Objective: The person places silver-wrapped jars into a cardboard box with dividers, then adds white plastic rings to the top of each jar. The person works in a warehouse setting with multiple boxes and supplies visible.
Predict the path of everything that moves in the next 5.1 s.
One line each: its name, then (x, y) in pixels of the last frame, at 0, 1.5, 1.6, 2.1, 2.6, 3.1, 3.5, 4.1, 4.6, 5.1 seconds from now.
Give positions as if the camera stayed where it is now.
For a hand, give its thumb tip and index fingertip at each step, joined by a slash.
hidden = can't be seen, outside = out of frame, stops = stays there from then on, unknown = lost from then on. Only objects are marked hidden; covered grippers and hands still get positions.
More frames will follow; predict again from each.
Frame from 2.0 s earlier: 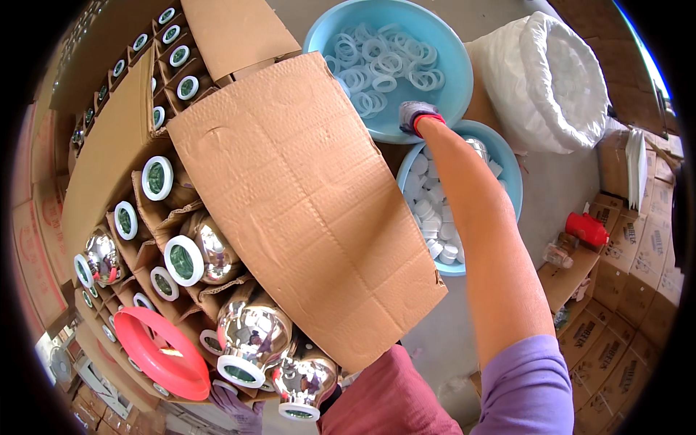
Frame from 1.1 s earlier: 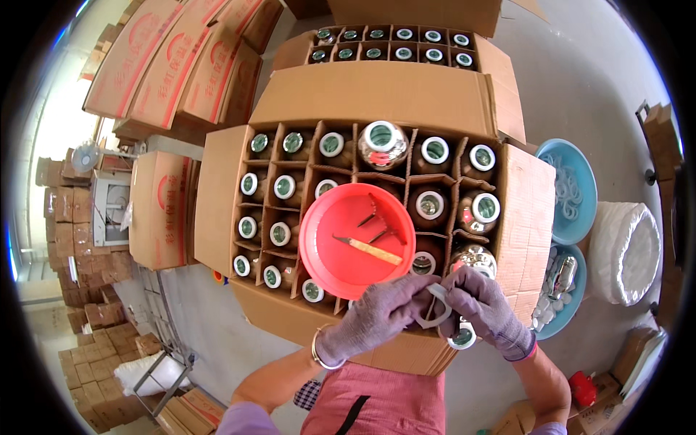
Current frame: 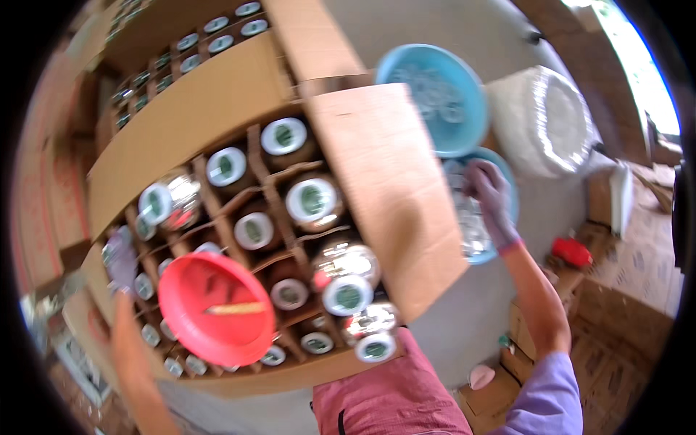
white plastic ring: hidden (134, 328) (124, 309) (126, 246) (126, 247) (116, 258) (107, 270) stops
red plastic basin with tools: (215, 309) (229, 317) (230, 316) (236, 314) (236, 314) (236, 314) (223, 301) (228, 343) stops
left hand: (132, 236)/(127, 221) (139, 325)/(144, 316) (120, 305)/(127, 297) (126, 246)/(130, 255) (125, 243)/(124, 244) (135, 251)/(123, 232) (207, 323)/(213, 332) (364, 432)/(365, 417) outside (215, 384)/(230, 377)
right hand: (482, 176)/(476, 172) (216, 375)/(212, 361) (215, 376)/(211, 362) (235, 411)/(230, 397) (252, 409)/(249, 395) (249, 402)/(245, 390) (292, 416)/(290, 404) outside/(366, 432) outside outside

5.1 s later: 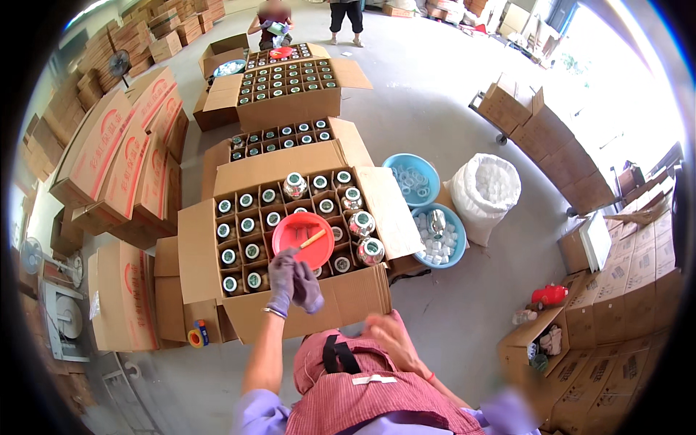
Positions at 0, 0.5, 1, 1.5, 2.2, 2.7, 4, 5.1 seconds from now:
pair of purple work gloves: (306, 287) (348, 303) (333, 296) (387, 259) (346, 247) stops
left hand: (288, 254)/(296, 257) (358, 285)/(363, 273) (348, 287)/(346, 283) (363, 358)/(371, 345) (332, 368)/(340, 357) (333, 365)/(330, 356) (343, 353)/(338, 343) (363, 380)/(372, 362)
right hand: (373, 333)/(368, 319) (360, 265)/(360, 268) (337, 288)/(336, 283) (404, 233)/(402, 237) (389, 363)/(383, 355) (347, 360)/(349, 356) (367, 358)/(361, 355) (389, 380)/(382, 368)

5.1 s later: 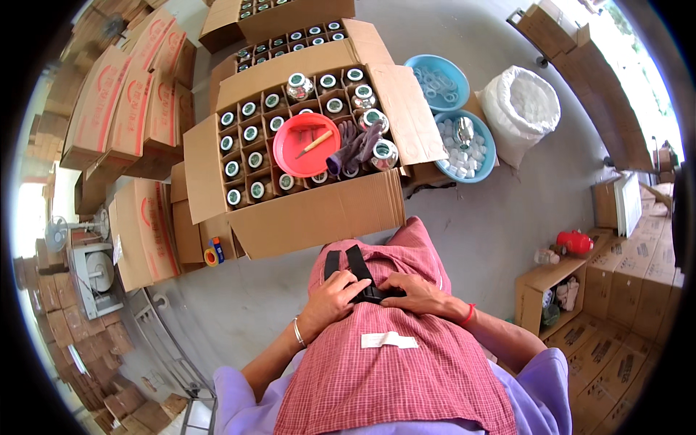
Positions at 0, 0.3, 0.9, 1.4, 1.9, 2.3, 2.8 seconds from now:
black waist bag: hidden hidden (431, 287) (245, 210) (186, 160) (239, 141) (231, 138)
left hand: (356, 300)/(368, 282) (360, 303)/(363, 285) (316, 390)/(320, 390) (267, 373)/(271, 373) (276, 369)/(281, 370) (282, 374)/(284, 375) (201, 216)/(207, 205)
right hand: (382, 306)/(379, 290) (409, 309)/(403, 294) (496, 287)/(475, 272) outside/(283, 7) (177, 69)/(181, 74) (227, 41)/(228, 45) (213, 97)/(218, 83)

